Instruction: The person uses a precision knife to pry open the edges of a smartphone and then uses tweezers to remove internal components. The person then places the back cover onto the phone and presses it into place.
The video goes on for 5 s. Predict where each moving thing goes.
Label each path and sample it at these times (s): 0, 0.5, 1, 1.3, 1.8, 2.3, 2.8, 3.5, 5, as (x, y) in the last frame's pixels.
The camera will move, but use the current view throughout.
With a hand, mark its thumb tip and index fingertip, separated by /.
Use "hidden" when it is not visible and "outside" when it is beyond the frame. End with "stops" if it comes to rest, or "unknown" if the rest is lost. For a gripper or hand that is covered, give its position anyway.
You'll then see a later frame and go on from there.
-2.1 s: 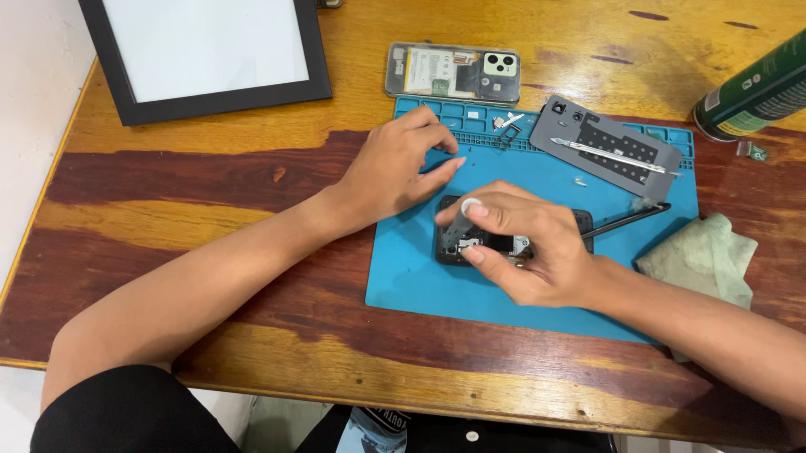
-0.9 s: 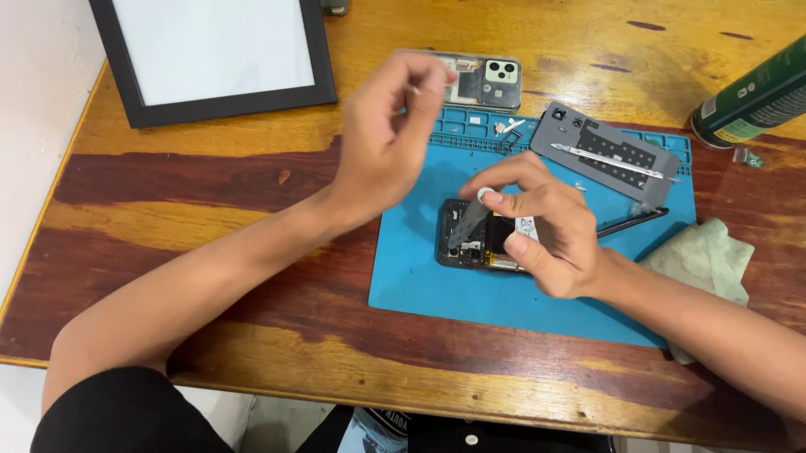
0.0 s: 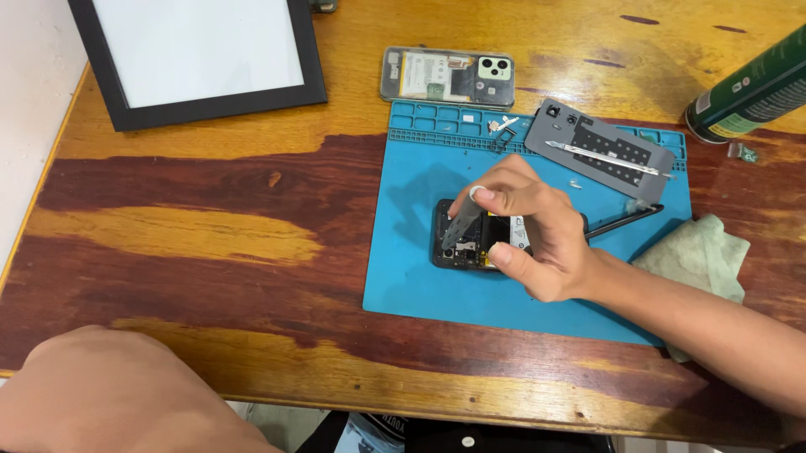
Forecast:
gray precision screwdriver: (462, 219) (460, 218) (459, 216) (460, 214) (562, 124) (580, 210) (604, 169) (475, 104) (481, 108)
opened black smartphone with exposed battery: (506, 239) (506, 239) (506, 239) (506, 239) (506, 239) (514, 242) (489, 256) (472, 264) (499, 264)
small black cleaning brush: (612, 225) (612, 225) (612, 225) (612, 225) (612, 225) (582, 240) (612, 222) stops
left hand: (266, 365)/(303, 326) (217, 422)/(267, 351) (238, 435)/(293, 344) (290, 423)/(341, 324) outside/(495, 365) (471, 277)/(485, 184) (432, 294)/(440, 226) (412, 301)/(426, 237) (455, 294)/(466, 221)
right hand: (490, 250)/(484, 207) (480, 258)/(479, 206) (479, 254)/(476, 202) (462, 234)/(476, 193) (563, 148)/(552, 91) (599, 245)/(588, 228) (599, 192)/(580, 163) (468, 118)/(473, 64) (475, 123)/(481, 73)

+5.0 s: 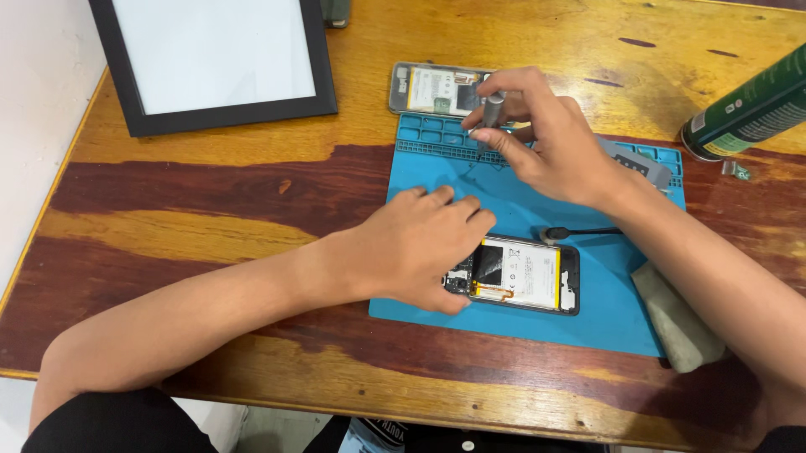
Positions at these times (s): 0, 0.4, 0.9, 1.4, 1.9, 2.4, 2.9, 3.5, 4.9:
gray precision screwdriver: (489, 121) (504, 117) (564, 125) (578, 134) (585, 164) (632, 216) (641, 291) (629, 275) (576, 183)
opened black smartphone with exposed battery: (501, 272) (506, 271) (506, 271) (506, 271) (506, 271) (506, 271) (506, 271) (506, 271) (478, 256)
left hand: (459, 300)/(472, 228) (483, 217)/(466, 169) (470, 178)/(477, 157) (473, 167)/(462, 162) (533, 253)/(524, 241) (546, 287)/(536, 270) (548, 310)/(538, 281) (544, 290)/(535, 270) (472, 298)/(480, 223)
right hand: (482, 134)/(490, 88) (498, 127)/(511, 81) (551, 136)/(580, 89) (567, 139)/(606, 99) (572, 170)/(603, 123) (613, 234)/(682, 166) (610, 317)/(617, 277) (597, 299)/(654, 251) (567, 196)/(605, 152)

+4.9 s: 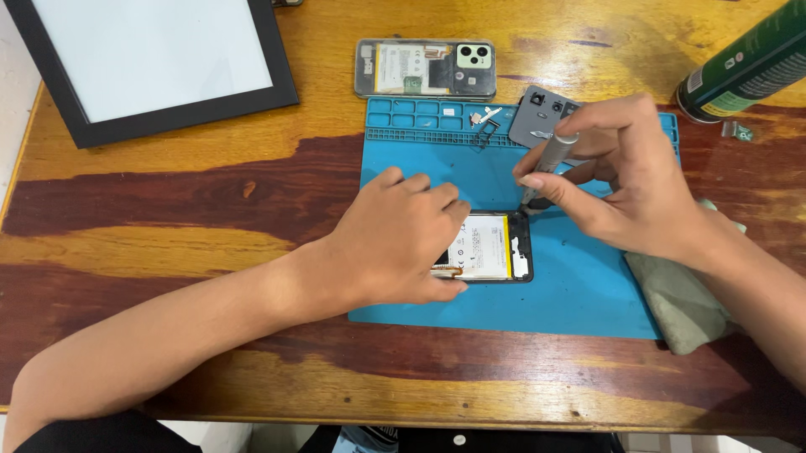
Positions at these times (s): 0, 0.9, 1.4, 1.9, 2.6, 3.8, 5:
gray precision screwdriver: (547, 166) (537, 175) (536, 177) (537, 177) (534, 176) (528, 163) (537, 144)
right hand: (540, 181)/(574, 130) (550, 178)/(572, 165) (559, 186)/(579, 175) (551, 185)/(570, 171) (551, 194)/(576, 174) (538, 173)/(552, 130) (548, 138)/(561, 86)

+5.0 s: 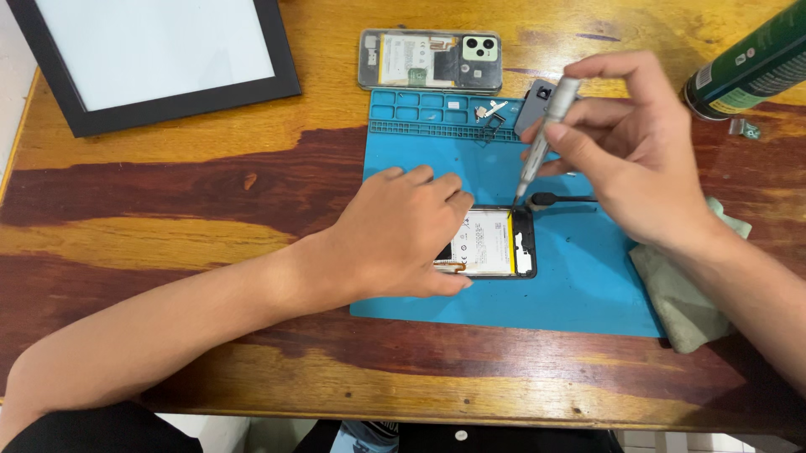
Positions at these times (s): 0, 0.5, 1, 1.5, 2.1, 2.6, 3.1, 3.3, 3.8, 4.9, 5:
gray precision screwdriver: (545, 136) (549, 142) (553, 141) (552, 150) (556, 157) (551, 157) (551, 165) (555, 161) (554, 175) stops
left hand: (458, 285)/(459, 209) (497, 254)/(494, 223) (497, 235)/(488, 226) (496, 235)/(478, 230) (498, 329)/(498, 254) (488, 341)/(514, 258) (488, 338)/(513, 258) (490, 338)/(515, 260) (489, 335)/(517, 257) (491, 329)/(517, 257) (494, 325)/(518, 259)
right hand: (556, 130)/(571, 77) (563, 138)/(586, 81) (567, 137)/(598, 75) (561, 157)/(609, 100) (563, 160)/(592, 119) (556, 158)/(580, 121) (568, 174)/(589, 143) (573, 174)/(599, 139) (579, 191)/(594, 165) (563, 192)/(577, 152) (564, 195)/(576, 155)

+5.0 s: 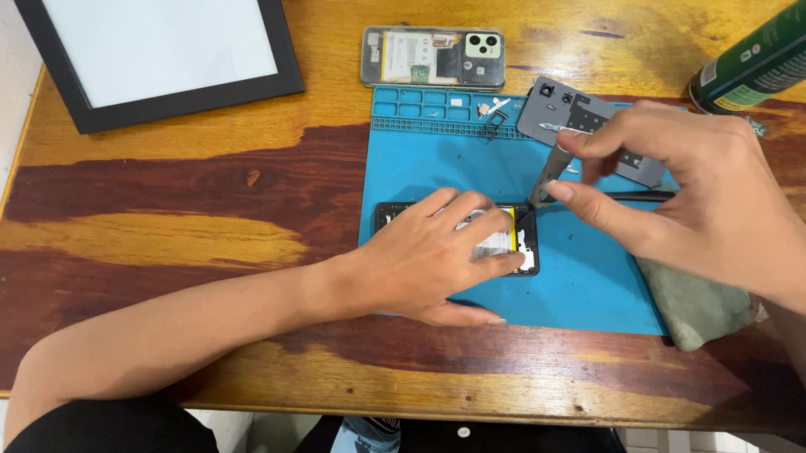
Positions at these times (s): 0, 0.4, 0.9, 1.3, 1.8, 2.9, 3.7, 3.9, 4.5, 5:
gray precision screwdriver: (553, 170) (547, 175) (538, 160) (553, 111) (558, 106) (576, 108) (557, 145) (556, 133) stops
opened black smartphone with exposed battery: (457, 239) (459, 239) (456, 240) (455, 241) (455, 241) (442, 224) (436, 218) stops
small black cleaning brush: (617, 195) (617, 195) (617, 195) (617, 195) (617, 195) (617, 195) (594, 216) (579, 208) stops
left hand: (496, 324)/(520, 258) (490, 323)/(519, 259) (489, 323)/(515, 257) (493, 326)/(515, 259) (495, 326)/(514, 260) (480, 262)/(500, 228) (476, 255)/(498, 221) stops
right hand: (568, 193)/(580, 153) (568, 195)/(568, 159) (548, 187)/(558, 133) (549, 118)/(606, 87) (553, 117)/(609, 81) (572, 117)/(623, 56) (560, 148)/(573, 88) (557, 135)/(579, 79) (552, 140)/(569, 83) (555, 135)/(583, 78)

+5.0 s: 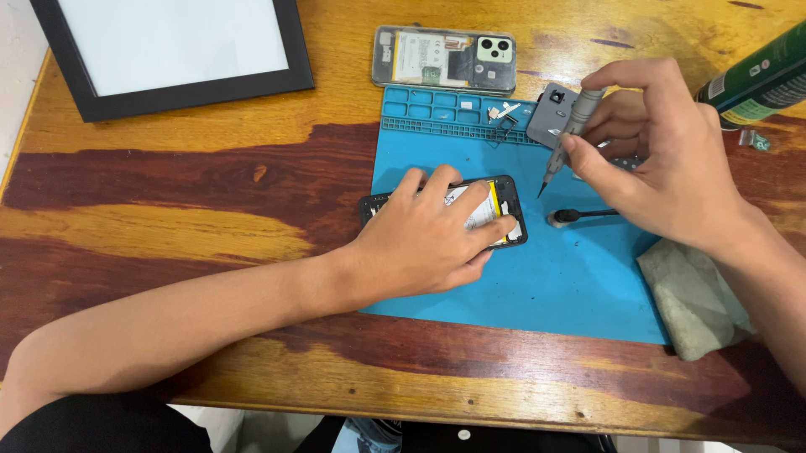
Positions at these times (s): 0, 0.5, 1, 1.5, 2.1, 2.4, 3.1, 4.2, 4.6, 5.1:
gray precision screwdriver: (569, 135) (557, 161) (549, 166) (548, 165) (549, 165) (547, 170) (551, 194) (545, 199) (538, 215) (539, 213)
right hand: (569, 139)/(601, 82) (562, 164)/(583, 103) (551, 178)/(565, 118) (551, 177)/(566, 116) (550, 178)/(563, 119) (551, 183)/(567, 125) (575, 238)/(581, 183) (569, 245)/(566, 189) (567, 260)/(563, 219) (564, 258)/(565, 218)

